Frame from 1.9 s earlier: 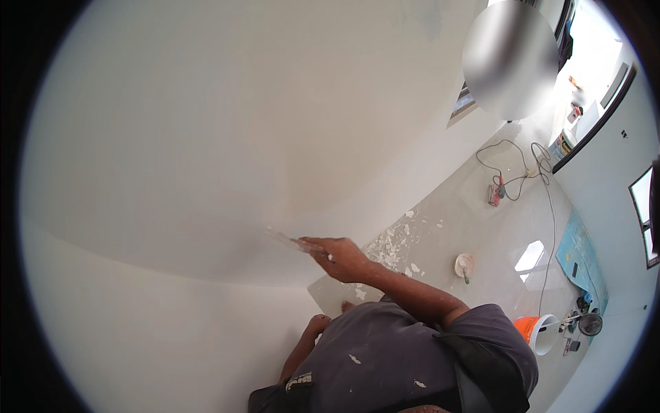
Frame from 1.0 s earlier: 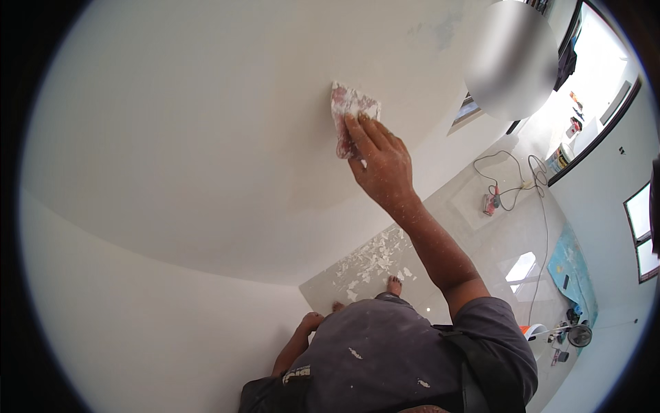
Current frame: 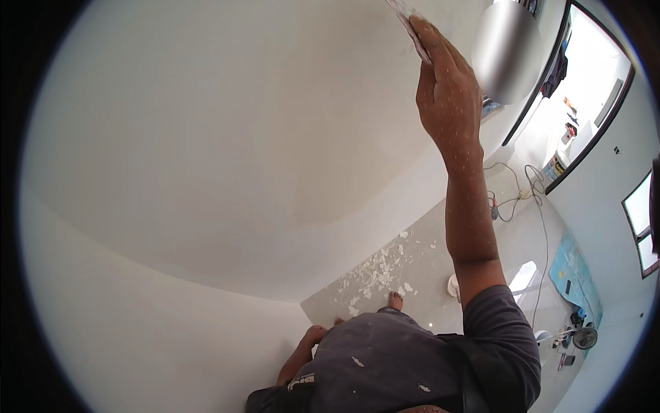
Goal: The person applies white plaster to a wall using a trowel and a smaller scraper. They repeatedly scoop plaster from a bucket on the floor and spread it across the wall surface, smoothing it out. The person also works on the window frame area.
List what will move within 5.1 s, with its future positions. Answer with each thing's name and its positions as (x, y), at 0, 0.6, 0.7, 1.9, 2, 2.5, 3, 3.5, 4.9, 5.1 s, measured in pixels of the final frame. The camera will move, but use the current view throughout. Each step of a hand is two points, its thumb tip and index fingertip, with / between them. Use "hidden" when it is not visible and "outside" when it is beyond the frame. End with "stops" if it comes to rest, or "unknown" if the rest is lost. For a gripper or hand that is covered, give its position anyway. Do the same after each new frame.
wide red plastic plaster scraper: (409, 28) (299, 157) (296, 163) (330, 146) (397, 80) (315, 97) (365, 82) (404, 67) (332, 113) (338, 27)
right hand: (425, 56)/(414, 23) (306, 194)/(293, 163) (303, 199)/(290, 169) (352, 179)/(333, 152) (405, 116)/(405, 84) (311, 145)/(306, 101) (369, 120)/(370, 89) (400, 110)/(404, 80) (355, 151)/(336, 125) (368, 55)/(341, 27)

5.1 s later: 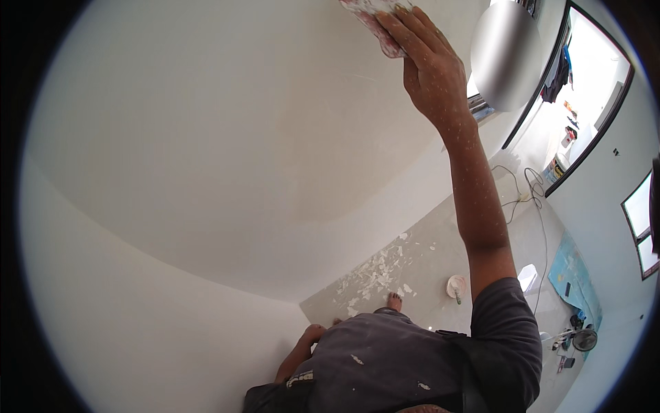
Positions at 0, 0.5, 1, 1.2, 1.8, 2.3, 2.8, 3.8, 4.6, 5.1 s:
wide red plastic plaster scraper: (379, 18) (338, 98) (342, 145) (343, 145) (345, 196) hidden (316, 17) (370, 184) (390, 17) (335, 14)
left hand: (328, 330)/(324, 332) (324, 330)/(321, 332) (323, 329)/(320, 332) (322, 332)/(319, 335) (319, 340)/(315, 342) (321, 337)/(319, 338) (317, 342)/(314, 341) (313, 337)/(310, 339) (322, 334)/(318, 336) (328, 340)/(324, 341)
right hand: (406, 48)/(384, 18) (360, 120)/(339, 102) (355, 166)/(341, 148) (354, 166)/(341, 150) (365, 205)/(349, 189) unknown

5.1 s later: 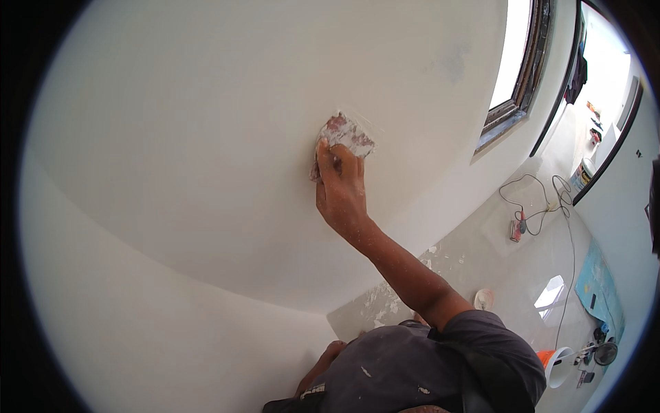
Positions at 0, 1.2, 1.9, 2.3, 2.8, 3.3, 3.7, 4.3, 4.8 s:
wide red plastic plaster scraper: (342, 140) (327, 203) (318, 114) (340, 161) (346, 206) (346, 231) (350, 211) (446, 195) (405, 249)
left hand: (350, 344)/(347, 345) (348, 347)/(346, 350) (345, 343)/(343, 344) (346, 343)/(344, 344) (342, 341)/(340, 343) (341, 341)/(339, 342) (342, 341)/(340, 343) (341, 338)/(339, 341) (399, 278)/(401, 271)
right hand: (324, 179)/(317, 146) (346, 221)/(318, 201) (351, 143)/(309, 130) (360, 186)/(330, 168) (358, 223)/(340, 207) (357, 249)/(341, 236) (368, 238)/(356, 220) (455, 212)/(450, 199) (412, 259)/(411, 248)

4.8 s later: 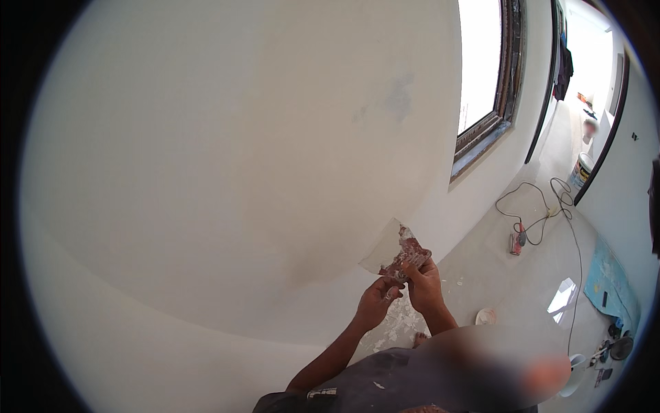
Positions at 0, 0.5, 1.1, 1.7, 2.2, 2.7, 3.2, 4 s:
wide red plastic plaster scraper: (396, 253) (410, 205) (400, 99) (396, 141) (443, 259) (457, 312) (465, 309) (475, 305)
left hand: (394, 290)/(397, 283) (420, 226)/(420, 229) (420, 251)/(423, 257) (412, 266)/(415, 271) (425, 284)/(428, 288) (458, 315)/(460, 319) (465, 312)/(466, 317) (477, 308)/(476, 309)
right hand: (405, 263)/(404, 252) (427, 217)/(427, 204) (412, 94)/(418, 89) (413, 130)/(414, 115) (517, 142)/(519, 144) (462, 325)/(464, 316) (483, 332)/(490, 333) (481, 328)/(483, 324)

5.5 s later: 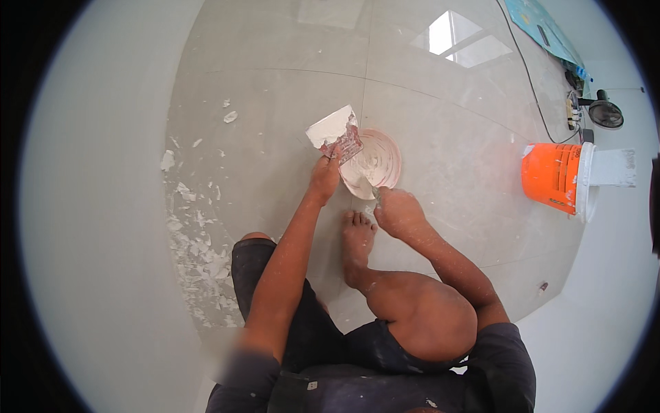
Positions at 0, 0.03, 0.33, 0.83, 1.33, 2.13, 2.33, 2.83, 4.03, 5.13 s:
wide red plastic plaster scraper: (336, 134) (336, 135) (333, 136) (336, 138) (335, 136) (335, 139) (327, 138) (339, 171) (323, 147) (343, 147)
small green-handled putty knife: (373, 191) (378, 194) (398, 176) (381, 160) (369, 174) (389, 177) (410, 172) (387, 179) (397, 175) (372, 170)
left hand: (339, 148)/(337, 147) (338, 149)/(336, 147) (334, 149)/(335, 147) (335, 148)/(340, 151) (336, 149)/(342, 151) (332, 150)/(333, 147) (322, 151)/(320, 142) (326, 159)/(335, 152) (304, 143)/(308, 141) (321, 149)/(330, 143)
right hand: (381, 207)/(387, 201) (381, 206)/(386, 199) (417, 182)/(419, 177) (394, 154)/(392, 147) (377, 174)/(379, 163) (405, 172)/(405, 168) (423, 171)/(418, 171) (396, 194)/(400, 181) (410, 187)/(410, 176) (382, 190)/(379, 177)

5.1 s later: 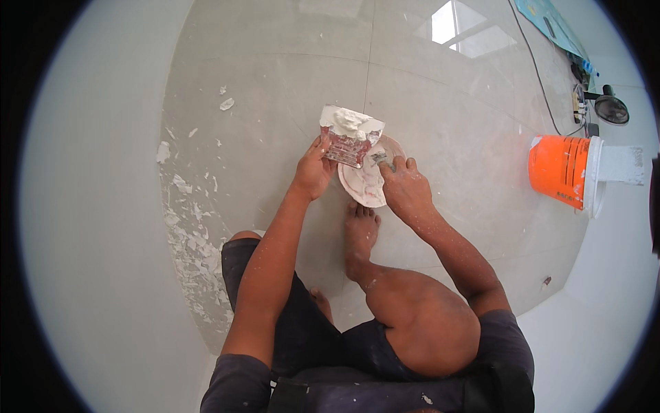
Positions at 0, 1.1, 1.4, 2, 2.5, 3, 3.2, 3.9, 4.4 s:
wide red plastic plaster scraper: (350, 135) (350, 139) (328, 134) (341, 176) (344, 163) hidden hidden hidden hidden
small green-handled putty knife: (382, 160) (389, 200) (395, 196) (400, 191) (399, 177) hidden hidden hidden hidden
left hand: (326, 137)/(335, 131) (327, 141)/(337, 135) (309, 133)/(315, 129) (329, 165)/(337, 161) (330, 155)/(338, 144) unknown
right hand: (391, 181)/(388, 167) (402, 197)/(394, 204) (416, 198)/(403, 199) (412, 205)/(410, 194) (401, 182)/(401, 163) unknown

